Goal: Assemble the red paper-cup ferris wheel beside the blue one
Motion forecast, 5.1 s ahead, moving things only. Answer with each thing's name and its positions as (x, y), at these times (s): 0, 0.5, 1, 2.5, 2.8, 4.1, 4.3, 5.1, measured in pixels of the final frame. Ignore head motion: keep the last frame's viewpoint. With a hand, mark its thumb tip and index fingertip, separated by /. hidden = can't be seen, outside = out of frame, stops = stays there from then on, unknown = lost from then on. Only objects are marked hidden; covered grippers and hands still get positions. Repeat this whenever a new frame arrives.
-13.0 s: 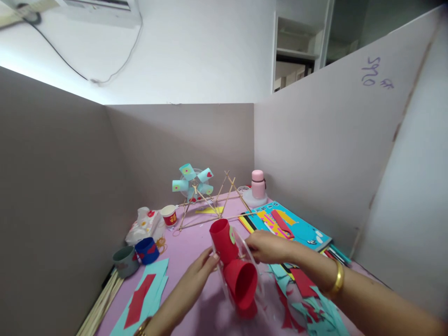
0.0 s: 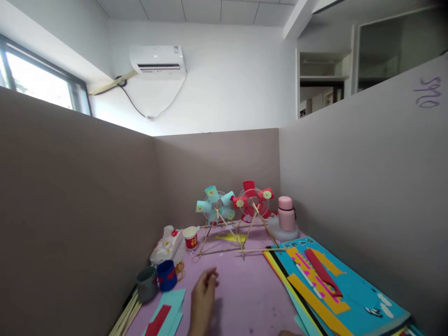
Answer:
left hand: (214, 272)/(216, 271) (206, 250)/(202, 250) (205, 250)/(200, 252) (204, 253)/(199, 256) (205, 253)/(200, 255) (198, 254)/(194, 257) stops

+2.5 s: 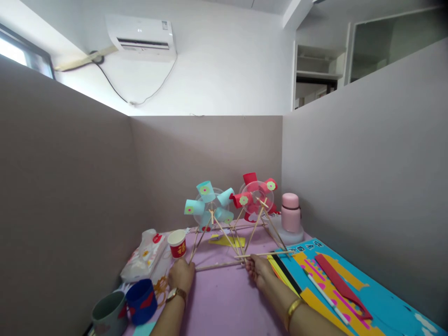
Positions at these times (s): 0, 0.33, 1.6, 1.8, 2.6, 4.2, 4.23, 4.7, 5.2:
red paper-cup wheel: (255, 197) (255, 197) (252, 198) (250, 197) (247, 196) stops
wooden stick stand: (262, 233) (262, 233) (257, 234) (256, 233) (254, 230) stops
light blue ferris wheel with stand: (211, 217) (211, 216) (203, 217) (204, 217) (201, 216) (197, 217) stops
left hand: (193, 263)/(188, 266) (195, 263)/(189, 265) (186, 265)/(181, 268) (186, 265)/(180, 270) (185, 262)/(179, 267) (181, 263)/(175, 265) (181, 263)/(175, 265) (180, 261)/(174, 264) (180, 259)/(174, 262)
right hand: (246, 249)/(244, 251) (247, 252)/(244, 255) (245, 251)/(242, 253) (243, 249)/(240, 252) (242, 246)/(241, 249) (242, 245)/(242, 248) (242, 245)/(242, 248) (240, 246)/(240, 250) (238, 242)/(238, 245)

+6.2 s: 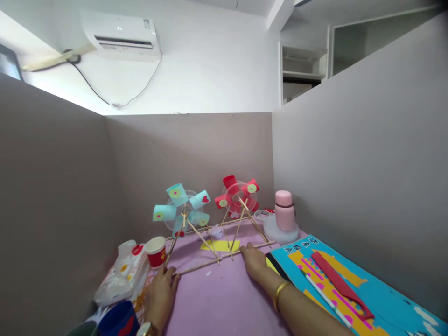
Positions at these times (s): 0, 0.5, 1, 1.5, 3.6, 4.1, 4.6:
dark blue cup with heart: (118, 321) (118, 321) (118, 321) (118, 321) (102, 330) (216, 328) (214, 335)
grey cup with heart: (83, 330) (83, 330) (83, 330) hidden outside outside (191, 334)
left hand: (176, 273)/(176, 273) (176, 274)/(175, 281) (173, 274)/(174, 272) (210, 275)/(207, 272) (119, 321)/(115, 318) (208, 323)/(214, 301) outside
right hand: (241, 256)/(242, 252) (243, 257)/(244, 253) (247, 254)/(245, 247) (262, 254)/(259, 248) unknown

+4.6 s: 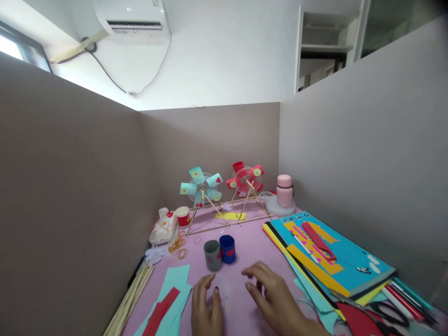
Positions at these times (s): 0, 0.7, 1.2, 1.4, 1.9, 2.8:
dark blue cup with heart: (227, 249) (225, 246) (220, 251) (227, 247) (229, 244) (210, 234)
grey cup with heart: (213, 255) (213, 255) (210, 258) (216, 251) (217, 247) (198, 236)
left hand: (214, 293)/(213, 281) (211, 292)/(212, 285) (206, 290)/(209, 282) (189, 261)/(190, 253) (198, 255)/(195, 249) (192, 246)/(191, 231)
right hand: (249, 284)/(239, 278) (226, 250)/(222, 243) (221, 254)/(217, 255) (226, 250)/(222, 251) (226, 247)/(222, 246) (205, 235)/(204, 228)

